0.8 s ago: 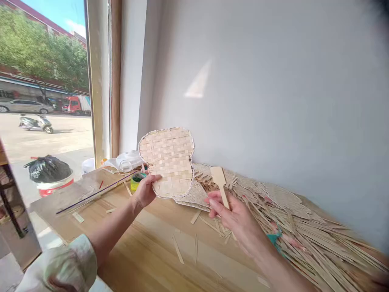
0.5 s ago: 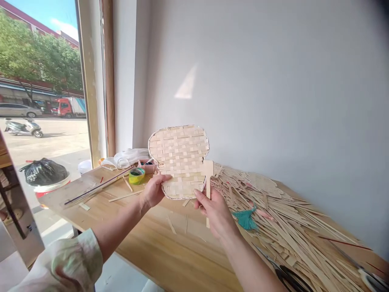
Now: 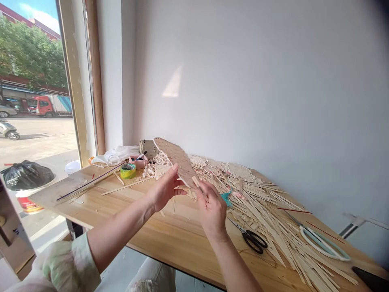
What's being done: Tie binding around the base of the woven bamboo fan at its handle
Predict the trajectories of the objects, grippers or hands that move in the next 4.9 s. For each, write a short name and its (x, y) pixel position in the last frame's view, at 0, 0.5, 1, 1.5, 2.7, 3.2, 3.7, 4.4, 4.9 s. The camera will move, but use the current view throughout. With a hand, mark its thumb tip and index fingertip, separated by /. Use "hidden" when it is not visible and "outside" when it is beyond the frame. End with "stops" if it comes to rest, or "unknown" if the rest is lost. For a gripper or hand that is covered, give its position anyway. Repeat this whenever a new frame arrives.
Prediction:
woven bamboo fan blade: (175, 161) (161, 169) (159, 171) (159, 172) (177, 180) (211, 182) (161, 168) (160, 160) (158, 166)
paddle-shaped wooden fan handle: (198, 185) (213, 206) (213, 206) (207, 206) (209, 219) (206, 222) (202, 224) (184, 234) (183, 236)
left hand: (179, 164)/(188, 169) (181, 202)/(182, 196) (172, 198)/(168, 183) (170, 203)/(170, 187) (173, 215)/(178, 204) (198, 234)/(209, 211) (168, 193)/(166, 182) (172, 194)/(166, 177) (174, 197)/(166, 181)
right hand: (197, 189)/(192, 185) (195, 194)/(194, 205) (192, 202)/(191, 202) (182, 205)/(182, 207) (184, 216)/(189, 216) unknown

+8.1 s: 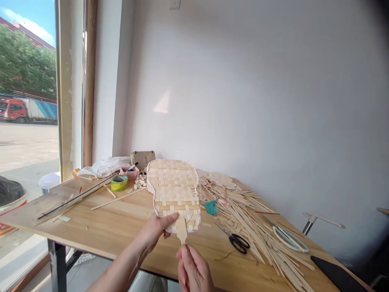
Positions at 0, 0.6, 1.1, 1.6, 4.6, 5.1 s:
left hand: (179, 214)/(177, 221) (184, 220)/(178, 224) (189, 224)/(182, 227) (184, 223)/(180, 224) unknown

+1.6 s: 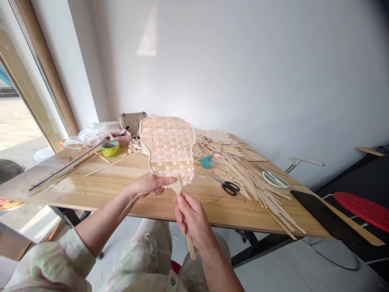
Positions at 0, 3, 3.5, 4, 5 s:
woven bamboo fan blade: (168, 149) hidden hidden (146, 138) (151, 144)
paddle-shaped wooden fan handle: (182, 208) hidden hidden (155, 194) (153, 197)
right hand: (178, 193)/(175, 203) (340, 208)/(329, 207) unknown

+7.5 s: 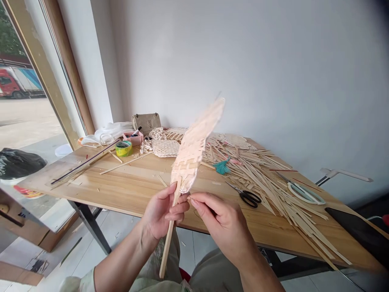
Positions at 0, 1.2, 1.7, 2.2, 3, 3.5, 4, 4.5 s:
woven bamboo fan blade: (196, 146) (207, 151) (208, 163) (200, 159) (199, 146) (184, 144) (178, 141) (183, 137)
paddle-shaped wooden fan handle: (171, 224) (172, 226) (174, 225) (173, 221) (173, 221) (167, 206) (162, 202) (165, 196)
needle with brown binding thread: (188, 200) (193, 207) hidden hidden (193, 195) (229, 191) (260, 202) (250, 213)
left hand: (179, 185)/(180, 195) (182, 193)/(184, 205) (186, 196)/(185, 211) (184, 192)/(184, 209) (189, 189)/(189, 203) (177, 182)/(181, 192) (173, 179)/(175, 190) (172, 181)/(170, 188)
right hand: (196, 199)/(186, 202) (197, 203)/(191, 213) (194, 206)/(193, 208) (197, 205)/(195, 200) (207, 191)/(203, 195) (259, 192)/(256, 195) (289, 198)/(279, 200) (291, 209)/(286, 214)

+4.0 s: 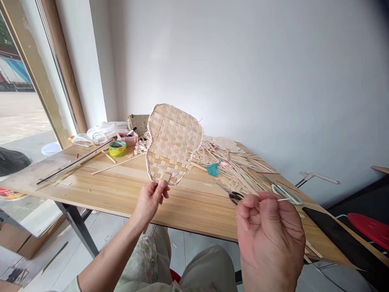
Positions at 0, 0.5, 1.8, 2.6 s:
woven bamboo fan blade: (173, 143) (178, 139) (213, 146) (234, 169)
paddle-shaped wooden fan handle: (156, 203) (158, 197) (160, 202) (149, 209)
needle with brown binding thread: (246, 200) (237, 211) (175, 205) (179, 208)
left hand: (167, 180)/(168, 190) (165, 181)/(163, 189) (172, 192)/(176, 193) (170, 195)/(178, 191)
right hand: (270, 197)/(262, 199) (272, 206)/(268, 211) (185, 195)/(175, 195) (184, 201)/(181, 205)

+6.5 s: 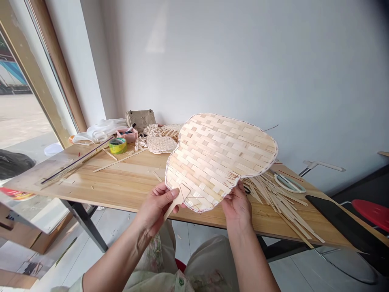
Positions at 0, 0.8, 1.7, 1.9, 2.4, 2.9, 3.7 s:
woven bamboo fan blade: (218, 159) (160, 140) (168, 139) (191, 138) (221, 149) (219, 157) (210, 157)
paddle-shaped wooden fan handle: (170, 209) (164, 229) (164, 229) (165, 223) (169, 229) (167, 219) (168, 214)
needle with brown binding thread: (193, 198) (173, 189) (175, 192) (184, 195) (186, 200) (190, 196) (188, 193)
left hand: (180, 190)/(182, 189) (171, 193)/(164, 195) (170, 187)/(177, 185) (175, 191)/(175, 195) (182, 195)/(186, 199) (177, 191)/(179, 194) (178, 188)/(178, 191)
right hand: (233, 179)/(232, 185) (184, 191)/(171, 191) (186, 194)/(171, 197) (194, 194)/(182, 201) (195, 195)/(189, 207) (191, 196)/(189, 199) (197, 189)/(196, 184)

